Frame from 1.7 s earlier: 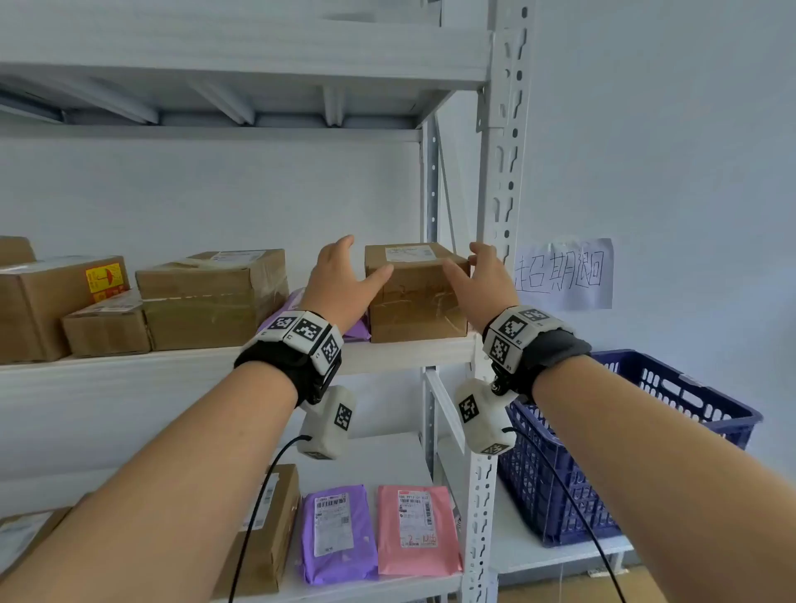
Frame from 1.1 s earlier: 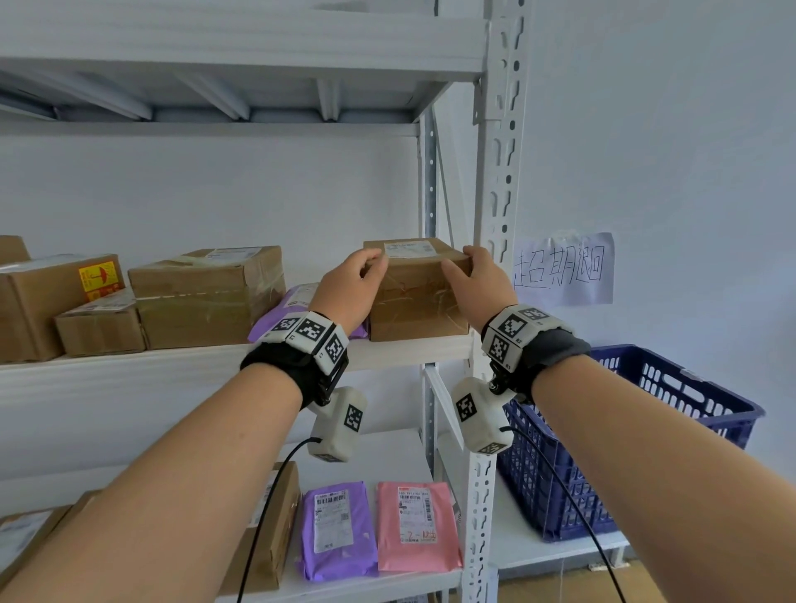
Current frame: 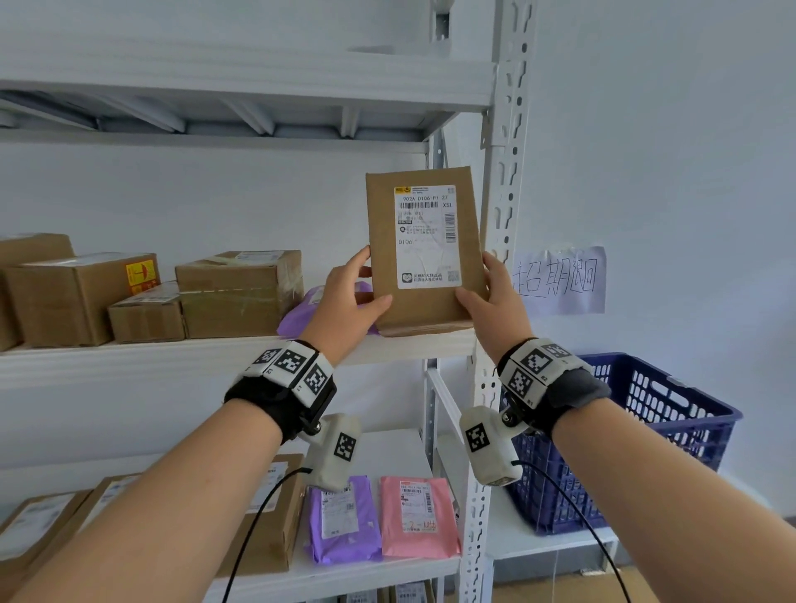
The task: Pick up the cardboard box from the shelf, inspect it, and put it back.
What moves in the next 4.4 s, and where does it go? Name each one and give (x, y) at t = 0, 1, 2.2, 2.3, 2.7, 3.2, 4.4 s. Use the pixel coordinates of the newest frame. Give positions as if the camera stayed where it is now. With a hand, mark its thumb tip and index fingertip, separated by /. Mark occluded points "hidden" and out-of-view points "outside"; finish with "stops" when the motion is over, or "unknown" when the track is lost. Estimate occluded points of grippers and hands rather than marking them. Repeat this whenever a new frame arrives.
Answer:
brown cardboard box with red writing: (424, 251) (427, 248) (442, 241) (447, 246) (442, 248) (399, 232) (422, 272)
left hand: (387, 293)/(372, 245) (414, 300)/(382, 229) (413, 281)/(430, 245) (429, 295)/(449, 259) (416, 293)/(423, 244) (341, 271)/(340, 249) (369, 260)/(378, 245)
right hand: (459, 289)/(477, 250) (474, 245)/(483, 218) (513, 284)/(507, 268) (515, 294)/(507, 277) (512, 288)/(508, 270) (407, 327)/(434, 253) (473, 292)/(484, 256)

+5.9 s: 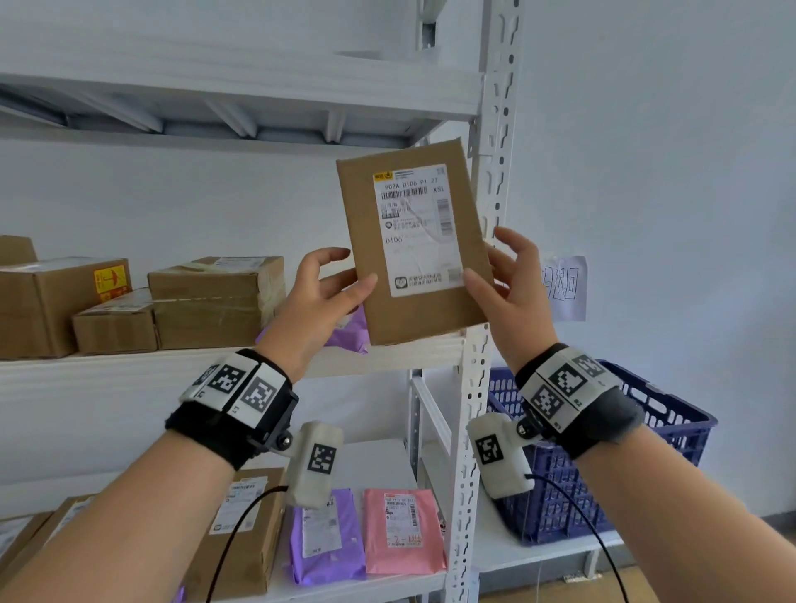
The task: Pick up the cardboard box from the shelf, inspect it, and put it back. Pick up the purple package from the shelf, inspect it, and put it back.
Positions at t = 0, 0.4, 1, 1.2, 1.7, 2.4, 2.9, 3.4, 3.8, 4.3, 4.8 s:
brown cardboard box with red writing: (414, 242) (418, 244) (418, 281) (417, 287) (419, 294) (429, 292) stops
purple plastic mailer package: (348, 331) (348, 331) (348, 331) (348, 331) (348, 331) (348, 331) (321, 303) (314, 303) (293, 273) (283, 277) (291, 280)
left hand: (373, 276)/(353, 252) (391, 273)/(360, 208) (394, 286)/(384, 251) (394, 289)/(383, 258) (397, 286)/(373, 248) (315, 298)/(303, 265) (319, 321)/(315, 319) (318, 337)/(305, 298) (291, 314)/(272, 276) (275, 319)/(260, 274) (284, 319)/(261, 275)
right hand: (466, 272)/(493, 233) (434, 256)/(449, 230) (434, 286)/(434, 251) (432, 284)/(429, 254) (432, 284)/(436, 251) (328, 305)/(332, 272) (329, 332)/(339, 299) (324, 349)/(332, 309) (348, 309)/(370, 262) (357, 303)/(375, 260) (367, 306)/(380, 262)

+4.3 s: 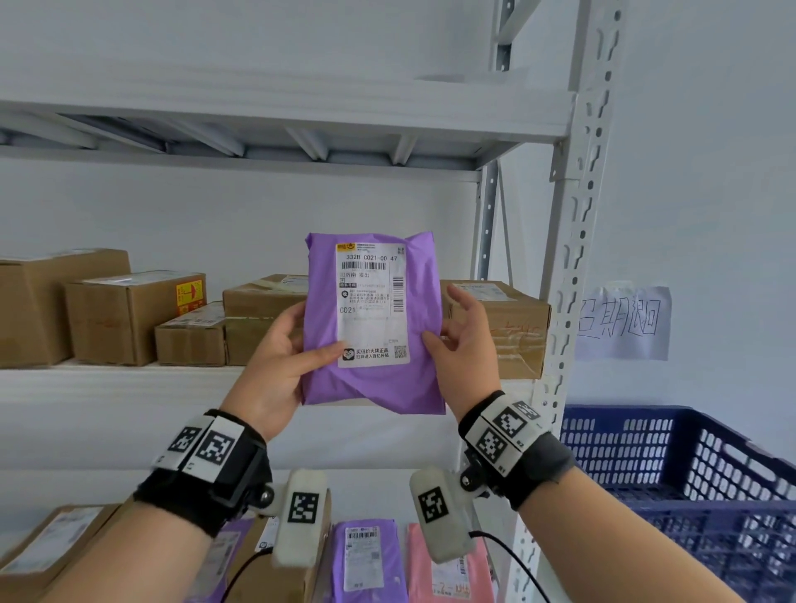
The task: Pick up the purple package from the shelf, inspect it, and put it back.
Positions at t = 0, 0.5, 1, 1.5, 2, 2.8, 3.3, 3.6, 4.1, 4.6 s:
purple plastic mailer package: (373, 321) (382, 326) (383, 257) (420, 291) (391, 327) (429, 293) (427, 302) (415, 315) (395, 310) (368, 324)
left hand: (343, 348)/(329, 299) (352, 349)/(330, 300) (402, 321)/(371, 286) (355, 308)/(355, 272) (329, 323)/(334, 324) (430, 323)/(413, 285) (360, 318)/(356, 291) (357, 315)/(361, 301) (380, 358)/(378, 322) (370, 345)/(371, 326)
right hand: (424, 334)/(445, 290) (435, 338)/(452, 292) (345, 336)/(379, 277) (431, 318)/(441, 297) (437, 338)/(421, 326) (389, 350)/(412, 287) (453, 323)/(473, 269) (436, 348)/(449, 296) (446, 333)/(428, 316) (391, 360)/(383, 325)

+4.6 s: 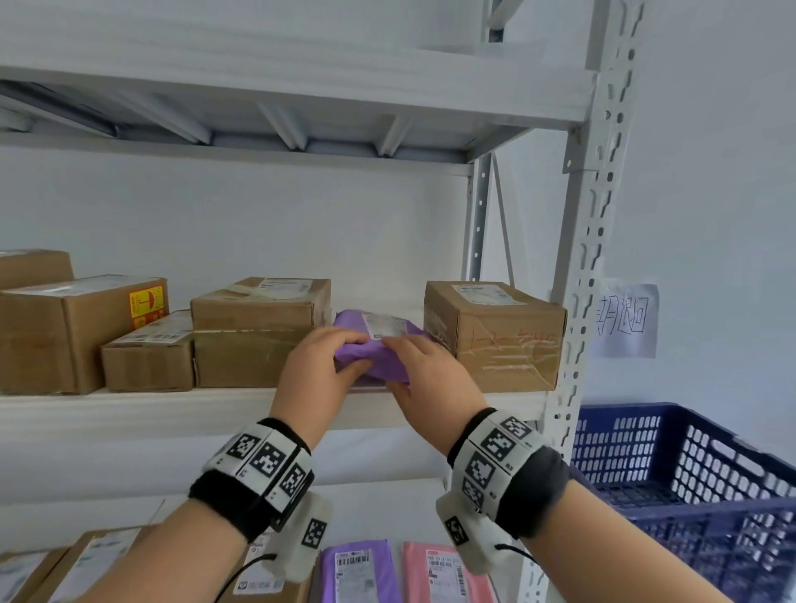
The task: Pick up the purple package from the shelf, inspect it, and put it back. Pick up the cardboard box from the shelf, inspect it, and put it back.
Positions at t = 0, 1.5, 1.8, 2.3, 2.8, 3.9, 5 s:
purple plastic mailer package: (376, 343) (346, 370) stops
cardboard box with yellowish tape: (259, 331) (259, 331) (247, 334) (244, 324) (209, 277) (229, 324) (219, 328)
left hand: (366, 360)/(367, 337) (191, 266)/(194, 242) (219, 276)/(232, 272) (214, 284)/(215, 277) (165, 300)/(169, 253) (178, 407)/(144, 328) (131, 413)/(160, 365)
right hand: (392, 376)/(380, 336) (316, 275)/(339, 266) (294, 273)/(325, 276) (291, 289)/(298, 296) (280, 311)/(311, 264) (279, 404)/(310, 325) (332, 374)/(317, 355)

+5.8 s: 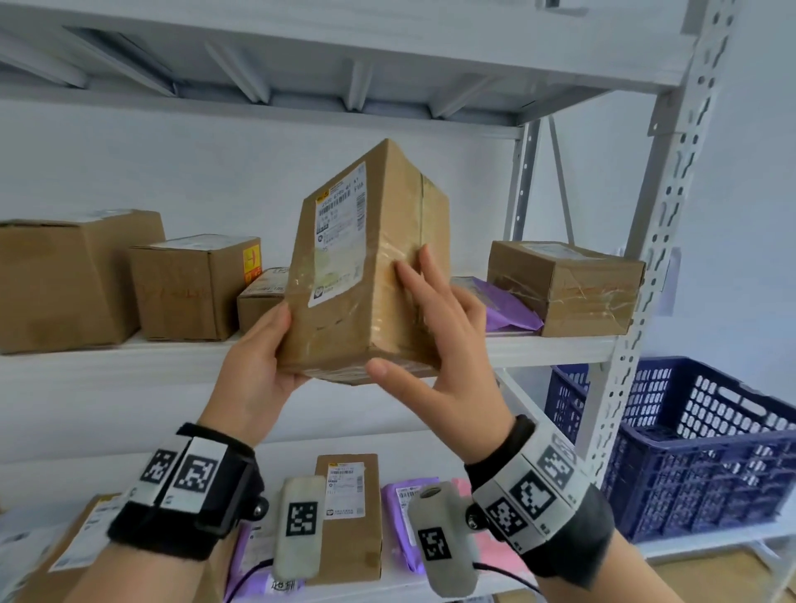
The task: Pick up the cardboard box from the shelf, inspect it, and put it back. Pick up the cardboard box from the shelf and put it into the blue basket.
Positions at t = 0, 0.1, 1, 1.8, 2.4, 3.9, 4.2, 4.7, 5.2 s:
cardboard box with yellowish tape: (367, 265) (366, 268) (405, 280) (380, 249) (374, 277) (389, 265) stops
small cardboard box with blue-bordered sticker: (261, 298) (261, 298) (261, 298) (261, 298) (261, 298) (265, 265) (259, 261) (234, 242) (257, 255)
left hand: (287, 305)/(317, 293) (286, 309)/(316, 295) (298, 227)/(328, 210) (358, 271)/(342, 226) (353, 270)/(337, 242) (281, 321)/(297, 293) (278, 318)/(285, 295) (257, 318)/(249, 274) (261, 310)/(261, 256)
right hand: (370, 363)/(399, 261) (368, 366)/(397, 266) (481, 237)/(452, 239) (416, 285)/(420, 231) (406, 277)/(410, 239) (271, 308)/(289, 261) (272, 300)/(290, 257) (315, 234)/(339, 200) (314, 247)/(341, 205)

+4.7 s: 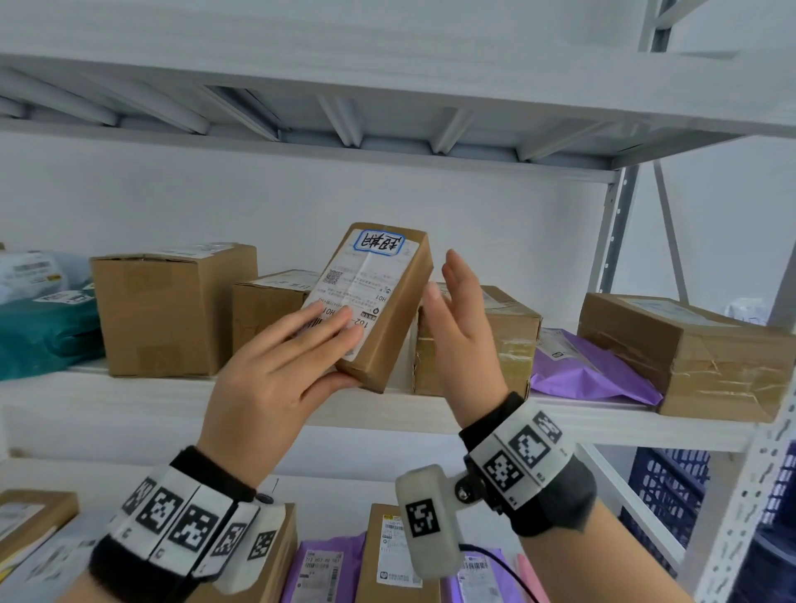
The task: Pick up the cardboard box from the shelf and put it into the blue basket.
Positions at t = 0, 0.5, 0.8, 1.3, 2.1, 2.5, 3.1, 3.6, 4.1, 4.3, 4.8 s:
small cardboard box with blue-bordered sticker: (367, 305) (395, 324) (400, 340) (409, 354) (436, 427) (451, 306) (465, 320) (476, 337) (675, 400) outside outside
left hand: (354, 370)/(351, 323) (373, 371)/(373, 310) (373, 336)/(350, 268) (378, 358)/(381, 293) (409, 390)/(436, 339) (388, 334)/(353, 260) (410, 348)/(400, 275) (421, 362)/(414, 289) (596, 416)/(590, 334) (770, 462)/(749, 363) outside
right hand: (420, 286)/(443, 248) (418, 299)/(444, 254) (424, 312)/(445, 264) (455, 333)/(460, 294) (471, 345)/(457, 339) (516, 325)/(503, 307) (485, 381)/(488, 317) (498, 376)/(507, 317) (689, 448)/(703, 384) outside outside

